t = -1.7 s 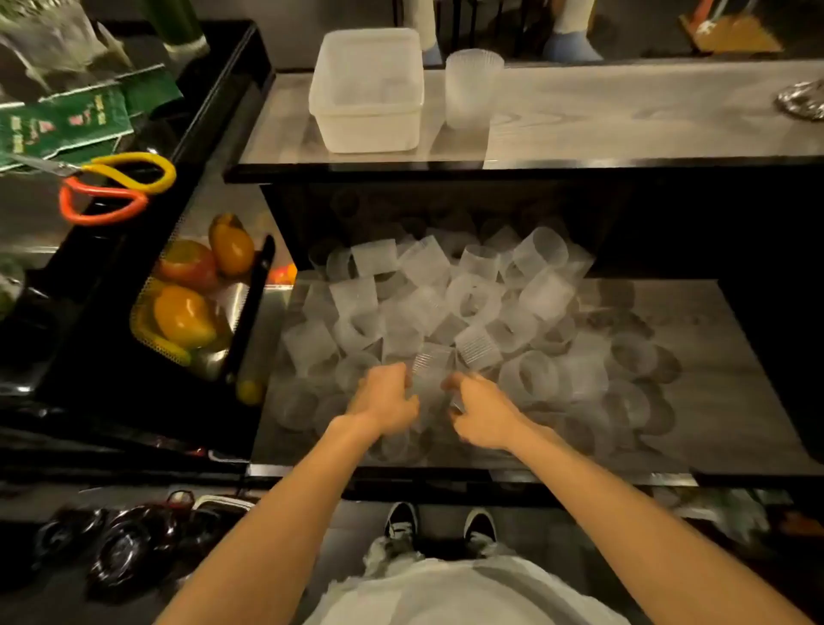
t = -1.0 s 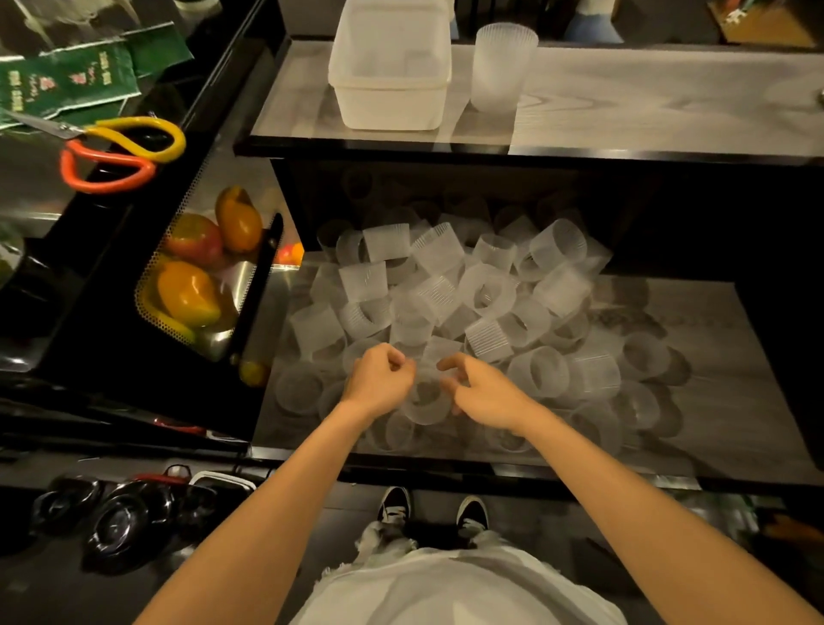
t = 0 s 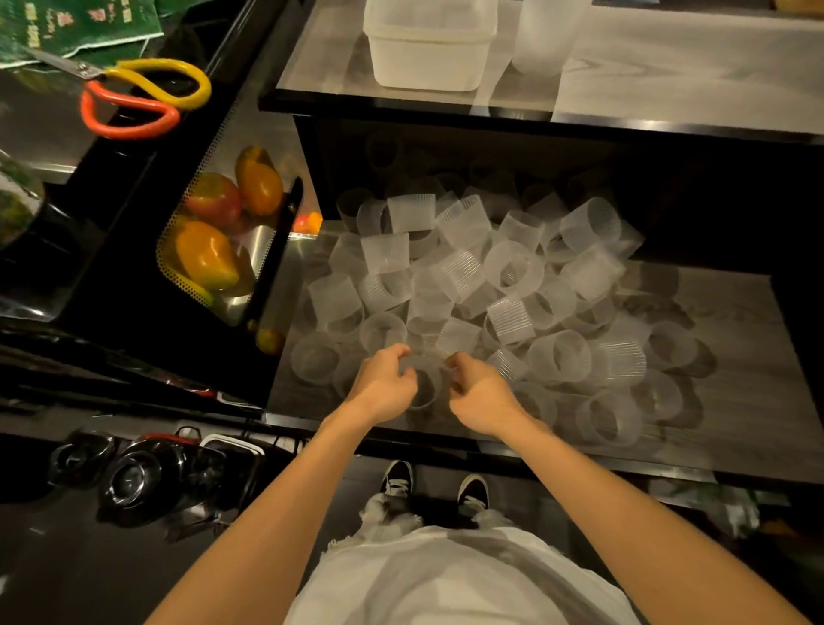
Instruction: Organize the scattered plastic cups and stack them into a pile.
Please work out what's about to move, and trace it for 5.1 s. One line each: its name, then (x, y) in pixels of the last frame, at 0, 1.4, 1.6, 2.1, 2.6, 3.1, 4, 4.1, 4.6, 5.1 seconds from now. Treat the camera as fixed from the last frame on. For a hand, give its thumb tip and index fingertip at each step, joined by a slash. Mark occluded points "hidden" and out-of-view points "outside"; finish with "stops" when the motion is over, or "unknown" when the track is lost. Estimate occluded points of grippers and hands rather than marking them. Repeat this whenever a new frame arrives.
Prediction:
translucent ribbed plastic cup: (421, 383) (413, 385) (412, 389) (412, 365) (353, 375) (357, 388) (300, 358) (311, 367) (343, 320) (368, 345)
left hand: (409, 367)/(406, 343) (399, 352)/(401, 349) (389, 370)/(399, 363) (394, 344)/(397, 329) (333, 365)/(341, 354) (344, 388)/(349, 374) (287, 361)/(298, 341) (299, 372)/(310, 349) (332, 311)/(345, 302) (358, 343)/(369, 328)
right hand: (450, 389)/(447, 367) (435, 369)/(429, 365) (436, 377)/(429, 371) (439, 357)/(428, 344) (384, 369)/(375, 359) (386, 384)/(378, 364) (337, 358)/(334, 345) (346, 366)/(342, 358) (382, 322)/(378, 311) (404, 352)/(399, 335)

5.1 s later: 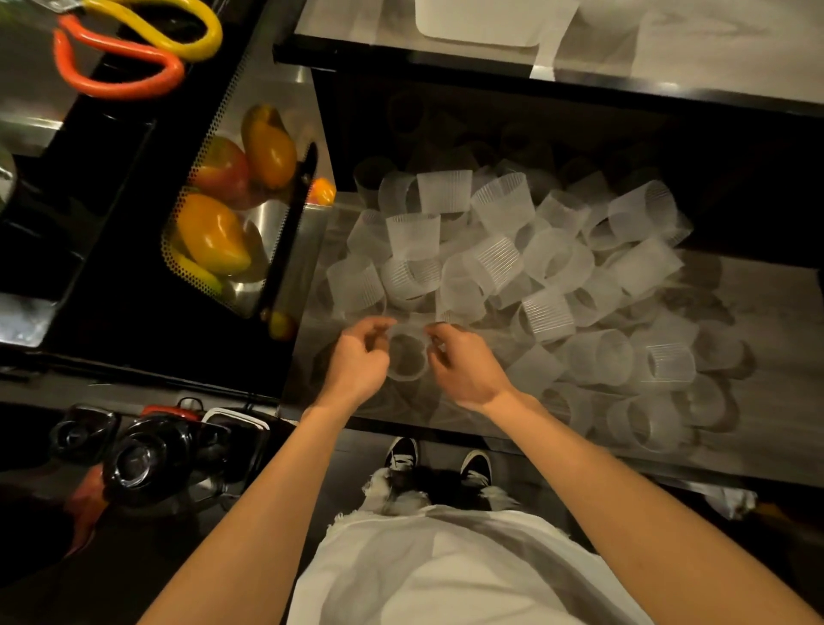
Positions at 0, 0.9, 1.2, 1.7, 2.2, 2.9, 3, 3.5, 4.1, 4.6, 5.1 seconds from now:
translucent ribbed plastic cup: (407, 353) (491, 357) stops
translucent ribbed plastic cup: (534, 370) (530, 368) (522, 370) (445, 356) (448, 364) (490, 353) (490, 353) (490, 353) hidden hidden hidden
translucent ribbed plastic cup: (566, 408) (566, 408) (566, 408) (566, 408) (566, 408) (563, 413) (562, 414) (560, 417) (551, 356) (489, 347) (488, 354)
left hand: (383, 338)/(395, 321) (525, 398)/(529, 401) (521, 346)/(517, 344) (434, 320)/(441, 321) (432, 331)/(438, 340) (468, 340)/(461, 317) (500, 329)/(494, 314) (546, 421)/(531, 408) (544, 320)/(545, 335) (469, 318)/(478, 323) (466, 323)/(471, 333)
right hand: (433, 349)/(426, 328) (546, 395)/(541, 355) (551, 355)/(539, 349) (470, 335)/(470, 361) (473, 351)/(472, 361) (520, 358)/(522, 349) (542, 362)/(539, 362) (601, 418)/(604, 403) (593, 358)/(579, 360) (522, 343)/(520, 337) (522, 349)/(521, 341)

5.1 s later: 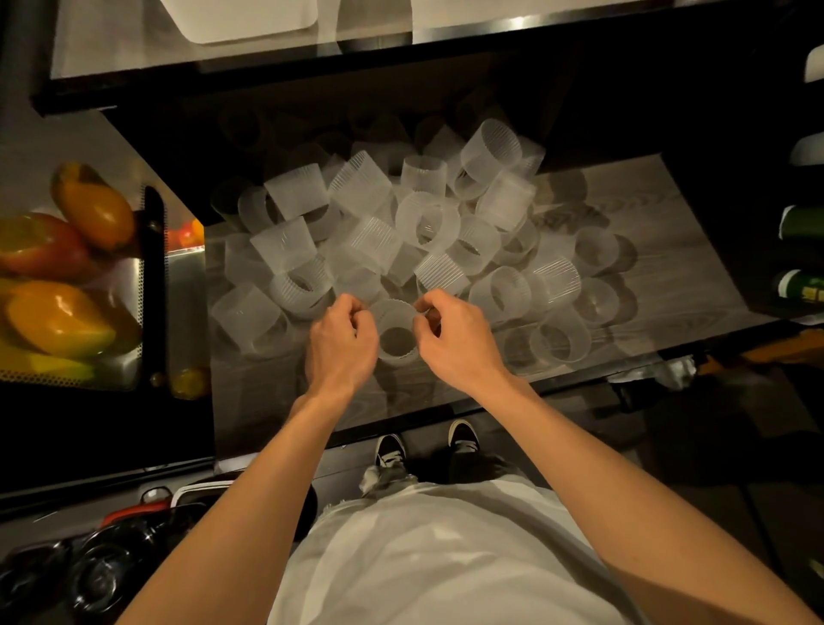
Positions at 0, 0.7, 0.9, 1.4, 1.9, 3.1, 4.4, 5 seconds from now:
translucent ribbed plastic cup: (427, 222) (439, 208) (440, 209) (437, 212) (431, 213) (430, 197) (400, 318) (402, 326)
left hand: (360, 311)/(370, 319) (399, 246)/(412, 255) (414, 236)/(420, 230) (425, 234)/(433, 229) (426, 192)/(421, 219) (427, 179)/(437, 199) (390, 287)/(387, 275) (427, 245)/(415, 243)
right hand: (419, 316)/(418, 309) (447, 212)/(455, 190) (453, 212)/(456, 182) (457, 223)/(451, 190) (449, 207)/(442, 192) (444, 150)/(454, 141) (435, 316)/(447, 281) (445, 282)/(457, 273)

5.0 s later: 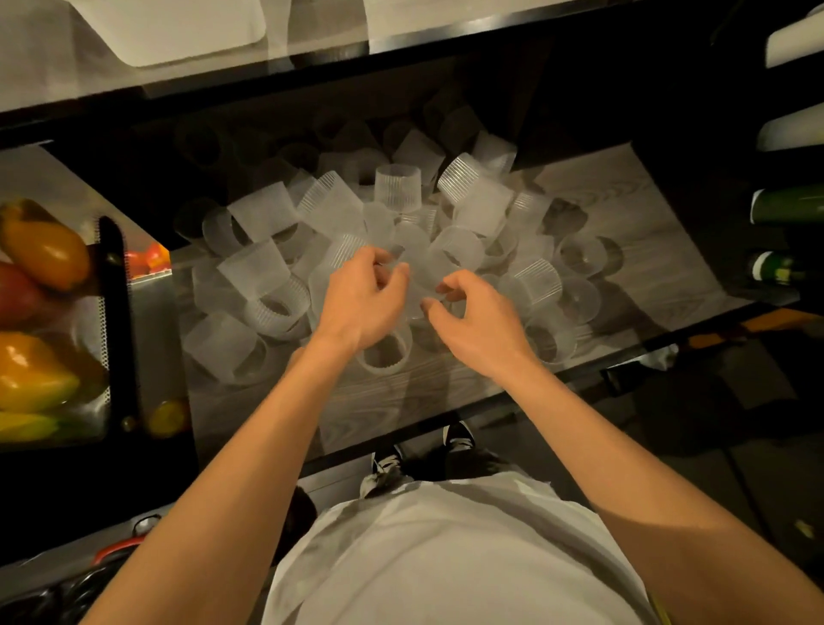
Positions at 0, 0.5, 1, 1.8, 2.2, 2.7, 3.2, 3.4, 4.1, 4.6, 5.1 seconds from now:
translucent ribbed plastic cup: (417, 286) (377, 333) (381, 328) (381, 328) hidden hidden hidden hidden hidden hidden hidden
translucent ribbed plastic cup: (481, 299) (481, 299) (481, 299) (490, 295) (388, 296) (387, 333) stops
left hand: (403, 262)/(391, 259) (351, 324)/(358, 319) (359, 325)/(347, 307) (474, 298)/(457, 285) (353, 297)/(357, 292) (353, 330)/(361, 325) (361, 309)/(357, 303) (436, 292)/(442, 285) (478, 325)/(465, 324) (546, 324)/(530, 309) (547, 344)/(541, 324)
right hand: (425, 299)/(437, 287) (381, 363)/(395, 353) (405, 357)/(399, 309) (492, 318)/(500, 294) (403, 331)/(424, 299) (403, 354)/(423, 330) (412, 345)/(434, 339) (468, 333)/(479, 323) (483, 334)/(502, 326) (574, 333)/(575, 333) (581, 345)/(576, 335)

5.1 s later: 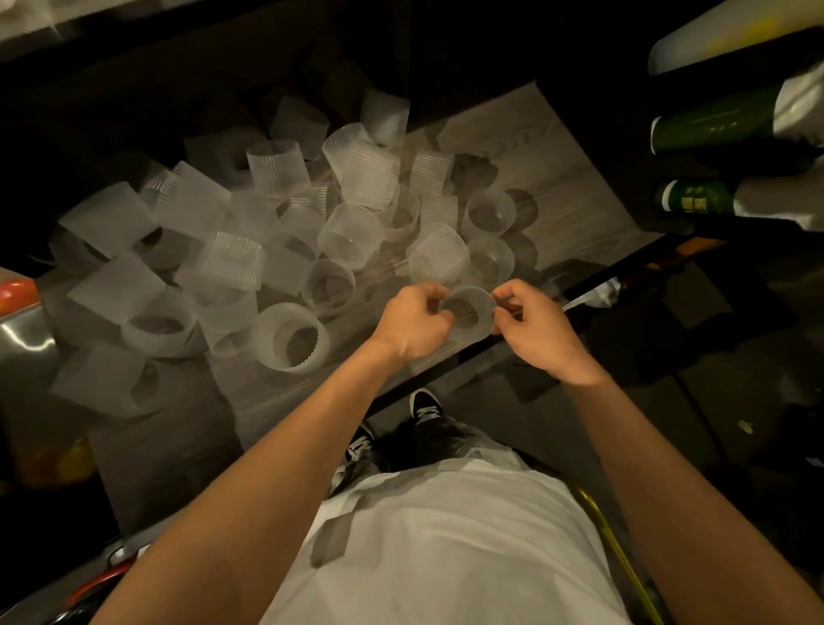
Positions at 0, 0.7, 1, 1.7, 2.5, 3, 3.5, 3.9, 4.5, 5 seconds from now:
translucent ribbed plastic cup: (467, 314) (462, 310) (462, 310) (444, 320) (444, 320) (444, 320) (444, 320) (445, 318) (488, 256) (488, 265)
translucent ribbed plastic cup: (438, 255) (438, 255) (438, 255) (438, 255) (434, 255) (431, 258) (441, 272) (445, 313) (488, 254) (488, 264)
left hand: (454, 317)/(451, 294) (434, 302)/(443, 292) (434, 301)/(442, 293) (422, 268)/(410, 238) (427, 273)/(414, 245) (420, 275)/(414, 265) (412, 251)/(418, 247) (421, 296)/(425, 287) (459, 235)/(460, 244) (481, 257)/(458, 255)
right hand: (492, 310)/(487, 301) (488, 300)/(487, 298) (487, 304)/(484, 301) (473, 261)/(472, 247) (457, 283)/(453, 267) (455, 274)/(453, 235) (474, 255)/(468, 262) (474, 306)/(475, 310) (519, 242)/(509, 242) (504, 263)/(506, 257)

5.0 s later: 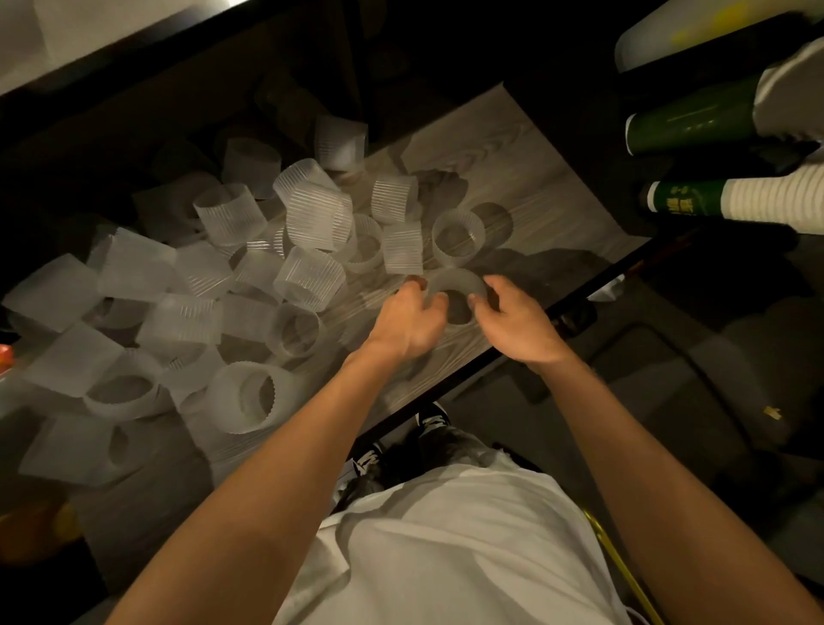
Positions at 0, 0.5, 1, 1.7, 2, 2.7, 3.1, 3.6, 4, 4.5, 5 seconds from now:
translucent ribbed plastic cup: (456, 296) (463, 202) (444, 242) stops
translucent ribbed plastic cup: (456, 295) (462, 215) (454, 261) (454, 261) hidden hidden hidden hidden hidden hidden hidden
translucent ribbed plastic cup: (403, 247) (403, 241) (402, 234) (407, 218) (452, 240) (456, 249) (456, 248) (453, 268) (446, 280) stops
translucent ribbed plastic cup: (394, 198) (394, 198) (394, 198) (394, 198) (394, 198) (394, 198) (394, 198) (394, 198) (394, 198) (410, 200) (449, 252)
left hand: (446, 290)/(426, 285) (447, 203)/(437, 205) (419, 246)/(403, 233) (406, 226)/(389, 215) (422, 229)/(422, 219) (426, 236)/(428, 232) (425, 233)/(429, 229) (426, 263)/(431, 250) (409, 247)/(405, 239) (398, 207)/(389, 196) (415, 242)/(426, 233)
right hand: (471, 293)/(478, 282) (496, 202)/(481, 204) (483, 224)/(479, 235) (434, 186)/(412, 179) (472, 206)/(452, 204) (485, 223)/(468, 216) (483, 221)/(468, 216) (480, 245)/(469, 236) (465, 216)/(454, 213) (425, 193)/(409, 174) (466, 239)/(465, 238)

